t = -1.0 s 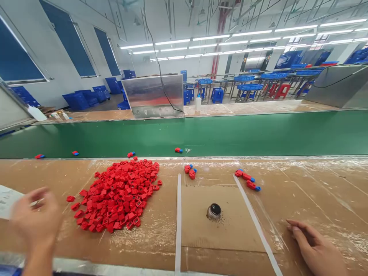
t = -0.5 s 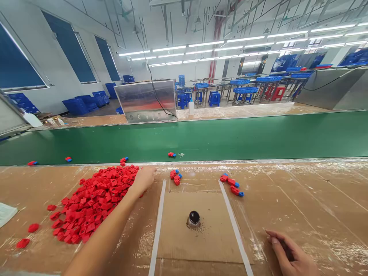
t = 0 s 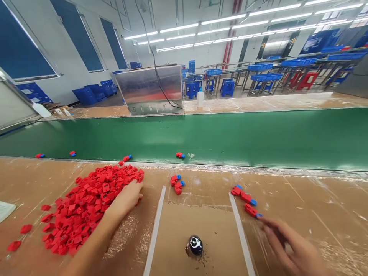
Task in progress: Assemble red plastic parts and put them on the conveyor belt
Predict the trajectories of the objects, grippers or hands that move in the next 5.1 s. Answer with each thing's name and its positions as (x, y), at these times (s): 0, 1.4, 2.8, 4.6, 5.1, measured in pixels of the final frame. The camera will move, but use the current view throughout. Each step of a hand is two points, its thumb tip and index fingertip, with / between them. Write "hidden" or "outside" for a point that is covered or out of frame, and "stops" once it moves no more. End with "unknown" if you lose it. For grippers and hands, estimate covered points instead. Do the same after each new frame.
red and blue plastic part: (180, 156) (232, 239) (217, 252) outside hidden
red plastic cap: hidden (192, 275) outside outside hidden
left hand: (141, 193)/(141, 195) outside/(199, 268) outside outside (132, 220)/(133, 211)
right hand: (266, 231)/(260, 224) (231, 254)/(228, 236) (213, 265)/(208, 255) outside unknown

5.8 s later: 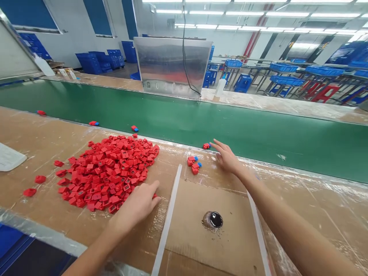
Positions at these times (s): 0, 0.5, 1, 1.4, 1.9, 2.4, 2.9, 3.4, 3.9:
red and blue plastic part: (207, 146) (220, 156) (261, 239) (242, 246) (226, 247) (224, 248) (223, 249) (221, 248) (215, 258)
red plastic cap: (154, 195) (164, 217) (177, 226) (187, 234) (202, 242) (207, 247) (212, 255) stops
left hand: (156, 197)/(157, 195) (165, 217)/(166, 219) (142, 232)/(155, 227) (184, 237)/(192, 237) (205, 248)/(210, 244) (214, 259)/(213, 248) (221, 270)/(219, 261) (219, 269)/(218, 255) (217, 268)/(217, 251)
right hand: (220, 155)/(212, 146) (218, 160)/(220, 159) (255, 229)/(248, 217) (242, 231)/(235, 219) (235, 232)/(226, 218) (234, 232)/(225, 220) (233, 231)/(227, 220) (233, 232)/(226, 219) (232, 235)/(225, 223)

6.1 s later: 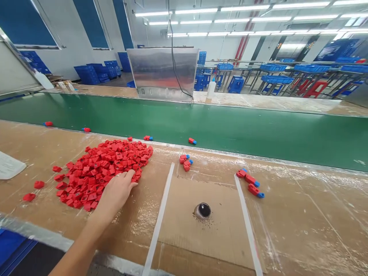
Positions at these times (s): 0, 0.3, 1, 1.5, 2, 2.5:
red and blue plastic part: (192, 141) (192, 141) (218, 165) (223, 218) (214, 216) (209, 219)
red plastic cap: hidden (146, 187) (161, 202) (189, 227) (188, 228) (193, 229)
left hand: (134, 181)/(134, 178) (146, 186)/(149, 186) (164, 203)/(166, 201) (191, 232)/(191, 220) (192, 231)/(193, 226) (198, 239)/(197, 229)

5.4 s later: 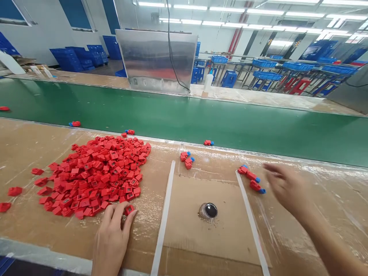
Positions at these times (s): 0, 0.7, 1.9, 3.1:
red and blue plastic part: (209, 143) (236, 157) (231, 222) (222, 220)
red plastic cap: (129, 209) (157, 226) (195, 229) (203, 238)
left hand: (134, 212)/(129, 207) (167, 226)/(167, 220) (207, 242)/(203, 232) (214, 254)/(211, 243)
right hand: (254, 166)/(249, 162) (232, 157)/(232, 155) (229, 220)/(225, 206) (225, 218)/(221, 208)

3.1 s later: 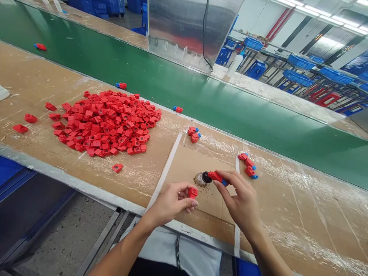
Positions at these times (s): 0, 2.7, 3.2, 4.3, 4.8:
red and blue plastic part: (178, 110) (178, 110) (221, 112) (225, 178) (218, 178)
red plastic cap: (117, 168) (138, 168) (167, 177) (194, 195) (194, 196)
left hand: (200, 203)/(198, 197) (143, 170)/(141, 164) (170, 182)/(170, 179) (198, 205)/(197, 199) (198, 207)/(197, 201)
right hand: (217, 181)/(216, 173) (238, 140)/(234, 134) (214, 124)/(216, 124) (219, 183)/(214, 174) (217, 184)/(213, 177)

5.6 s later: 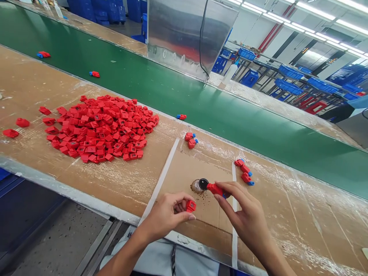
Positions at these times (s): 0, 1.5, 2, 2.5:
red and blue plastic part: (217, 190) (210, 225) hidden hidden
red plastic cap: (191, 205) (198, 215) hidden hidden
left hand: (197, 218)/(195, 210) (186, 223)/(188, 197) (126, 158)/(124, 155) (127, 162)/(126, 157)
right hand: (217, 195)/(214, 187) (215, 230)/(212, 219) unknown

